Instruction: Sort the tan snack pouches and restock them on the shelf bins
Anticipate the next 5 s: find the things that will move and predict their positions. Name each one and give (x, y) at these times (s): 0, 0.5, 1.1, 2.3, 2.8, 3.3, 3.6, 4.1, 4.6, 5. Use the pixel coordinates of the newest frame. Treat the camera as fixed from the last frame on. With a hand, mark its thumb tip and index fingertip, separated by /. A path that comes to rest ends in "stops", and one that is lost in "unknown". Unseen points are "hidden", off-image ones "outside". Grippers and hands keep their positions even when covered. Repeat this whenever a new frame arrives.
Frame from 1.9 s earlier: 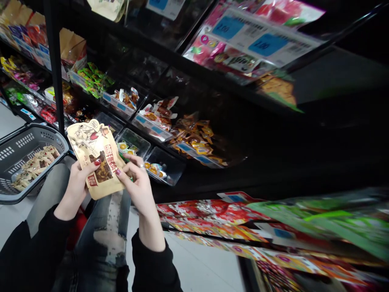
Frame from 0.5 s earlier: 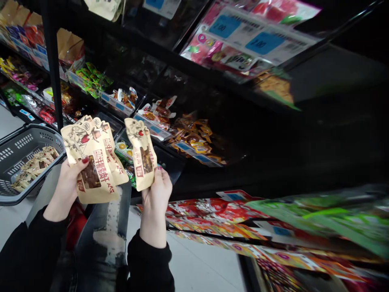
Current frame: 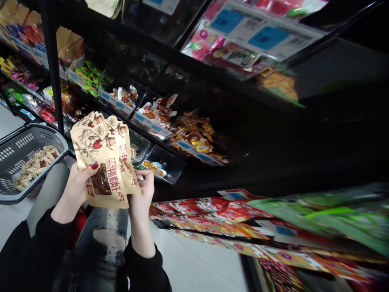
stack of tan snack pouches: (105, 159) (100, 156) (99, 153) (107, 163) (112, 162) (108, 162) (106, 159) (104, 165) (98, 167) (98, 167)
left hand: (101, 162)/(99, 151) (95, 159)/(94, 154) (94, 157)/(96, 161) (100, 169)/(99, 160) (106, 165)/(94, 142) (107, 167)/(101, 153) (111, 166)/(106, 155) (104, 158)/(102, 155) unknown
right hand: (131, 170)/(135, 174) (119, 183)/(125, 192) (91, 199)/(91, 197) (149, 159)/(138, 164) (142, 158)/(113, 157) unknown

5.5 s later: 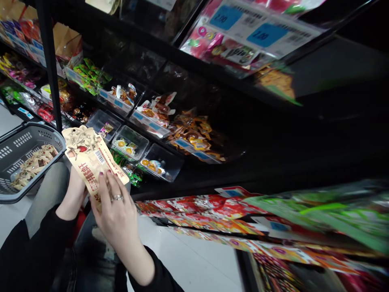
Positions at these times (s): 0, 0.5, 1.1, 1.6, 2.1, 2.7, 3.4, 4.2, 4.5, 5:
stack of tan snack pouches: (94, 164) (96, 161) (101, 161) (102, 158) (92, 153) (97, 155) (105, 159) (103, 156) (102, 156) (104, 159)
left hand: (93, 156)/(93, 154) (89, 155)/(91, 151) (96, 157)/(97, 153) (90, 153)/(100, 152) (86, 148)/(88, 143) (89, 152)/(93, 147) (97, 156)/(103, 157) (102, 165)/(80, 131) (101, 164)/(95, 147) (97, 176)/(100, 159)
right hand: (92, 197)/(100, 175) (147, 169)/(142, 164) (130, 174)/(120, 167) (126, 174)/(124, 185) (148, 172)/(149, 186) (171, 169)/(164, 171) (131, 170)/(130, 166) (145, 168)/(148, 181) (141, 163)/(148, 172) (159, 163)/(151, 169)

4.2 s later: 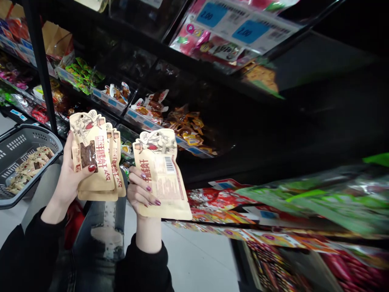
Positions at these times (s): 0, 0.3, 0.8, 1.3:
stack of tan snack pouches: (97, 156) (97, 155) (99, 159) (107, 160)
left hand: (97, 165)/(74, 132) (95, 164)/(90, 147) (92, 176)/(95, 159) (110, 179)/(103, 152)
right hand: (140, 166)/(143, 178) (136, 161)/(143, 170) (153, 160)/(146, 166) unknown

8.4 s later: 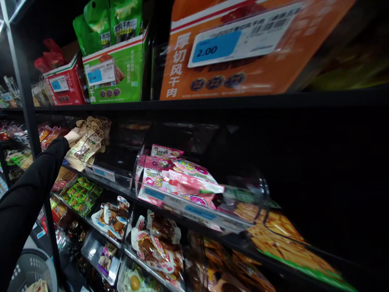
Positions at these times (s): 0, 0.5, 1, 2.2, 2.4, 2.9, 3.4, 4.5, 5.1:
stack of tan snack pouches: (90, 130) (78, 129) (0, 236) outside outside outside outside outside outside
left hand: (85, 125)/(85, 125) (76, 131)/(77, 124) outside unknown

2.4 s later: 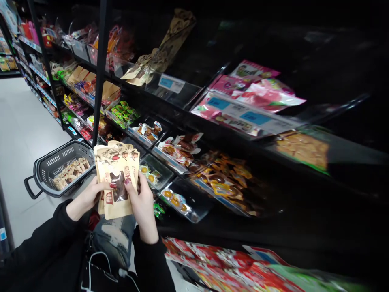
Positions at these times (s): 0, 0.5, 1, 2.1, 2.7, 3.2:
stack of tan snack pouches: (117, 178) (118, 164) (118, 162) (105, 171) (109, 171) (123, 172)
left hand: (115, 185)/(117, 176) (112, 161)/(117, 162) (117, 167)/(118, 165) (99, 166)/(99, 166) (101, 167)/(102, 165) (114, 167)/(116, 169)
right hand: (127, 178)/(132, 169) (114, 185)/(126, 163) (129, 179)/(134, 161) (146, 173)/(161, 171) (177, 171)/(141, 160) (147, 169)/(139, 166)

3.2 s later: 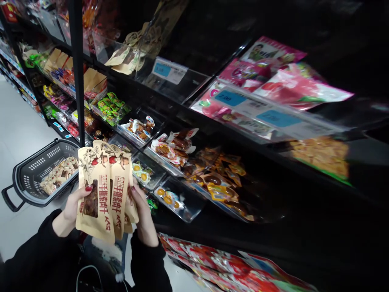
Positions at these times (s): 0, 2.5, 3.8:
stack of tan snack pouches: (106, 191) (111, 200) (110, 199)
left hand: (94, 188)/(97, 187) (93, 189)/(95, 184) (103, 190)/(105, 188)
right hand: (135, 186)/(126, 179) (117, 193)/(120, 204) unknown

